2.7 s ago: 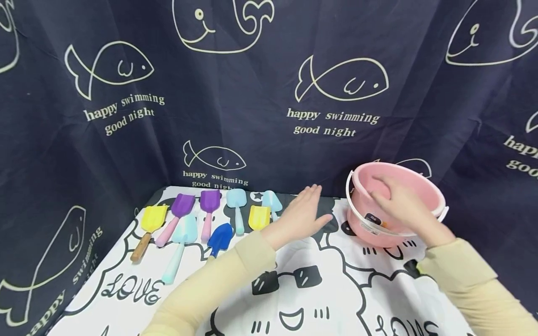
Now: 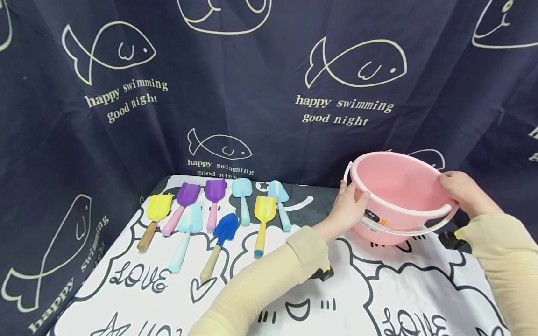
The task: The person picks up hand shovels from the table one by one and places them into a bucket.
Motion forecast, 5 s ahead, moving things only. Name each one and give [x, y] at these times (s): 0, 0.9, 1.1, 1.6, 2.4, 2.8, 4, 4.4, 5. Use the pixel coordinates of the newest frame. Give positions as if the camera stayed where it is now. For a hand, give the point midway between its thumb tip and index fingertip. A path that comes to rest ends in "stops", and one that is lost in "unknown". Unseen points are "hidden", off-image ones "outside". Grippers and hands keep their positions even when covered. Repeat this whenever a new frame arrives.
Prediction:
pink plastic bucket: [399, 197] [381, 209] [376, 211] [364, 215] [360, 215] stops
left hand: [369, 187] [348, 198] [343, 201] [329, 203] [329, 204] unknown

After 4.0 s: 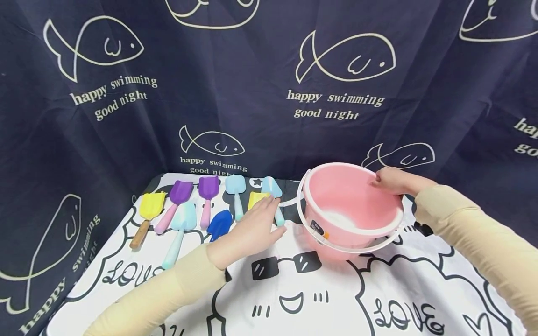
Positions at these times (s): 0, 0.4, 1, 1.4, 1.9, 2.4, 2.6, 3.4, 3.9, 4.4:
yellow shovel with blue-tipped handle: [256, 202] [256, 202] [261, 216] [262, 215] [261, 216] [260, 219] [258, 215] [258, 181] [278, 163] [306, 171]
left hand: [287, 214] [263, 238] [262, 237] [263, 241] [260, 235] [253, 232] [249, 226] [242, 187] [261, 165] [289, 167]

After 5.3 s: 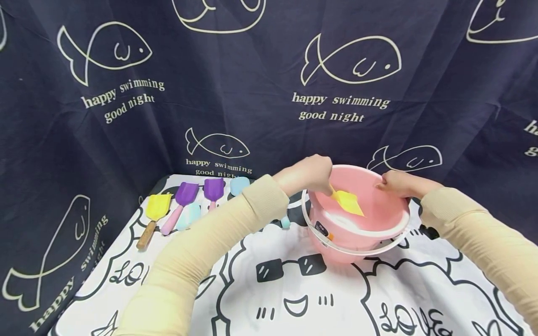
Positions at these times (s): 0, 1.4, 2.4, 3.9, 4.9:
yellow shovel with blue-tipped handle: [337, 196] [348, 223] hidden [336, 217] [336, 217]
left hand: [332, 189] [344, 215] [337, 216] [336, 196] [249, 218]

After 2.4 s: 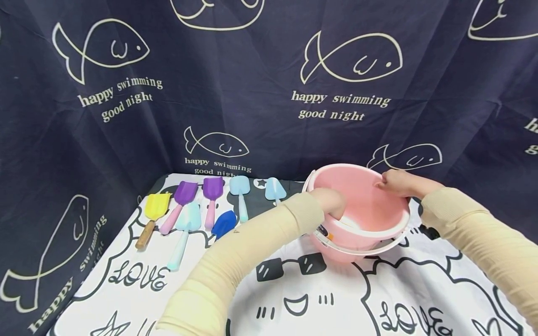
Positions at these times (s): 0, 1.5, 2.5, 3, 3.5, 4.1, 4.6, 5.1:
left hand: [337, 215] [337, 196] [249, 218] [222, 231] [216, 245] [215, 257] [213, 255] [212, 247]

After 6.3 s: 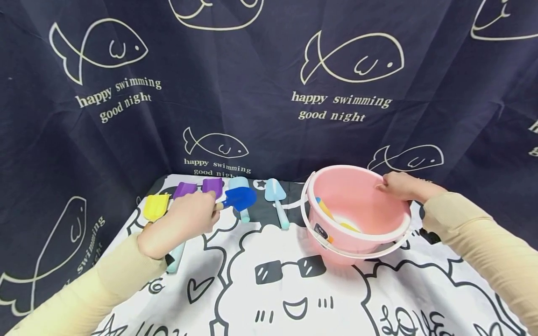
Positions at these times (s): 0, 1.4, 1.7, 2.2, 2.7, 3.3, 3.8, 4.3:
dark blue shovel with wooden handle: [225, 203] [310, 162] [325, 171] [334, 193] [339, 212] [341, 220] [344, 221] hidden
left hand: [216, 213] [301, 165] [318, 172] [332, 192] [339, 202] [344, 213] [347, 217] [348, 208]

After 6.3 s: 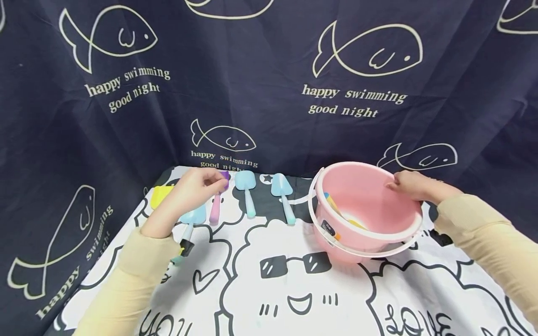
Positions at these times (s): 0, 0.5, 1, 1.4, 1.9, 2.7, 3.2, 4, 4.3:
light blue shovel: [189, 227] [189, 227] [189, 227] [189, 227] [192, 226] [191, 226] [191, 221] [200, 207] [210, 200]
left hand: [229, 186] [197, 210] [188, 236] [189, 245] [191, 247] [185, 241] [182, 234] [189, 219] [196, 213]

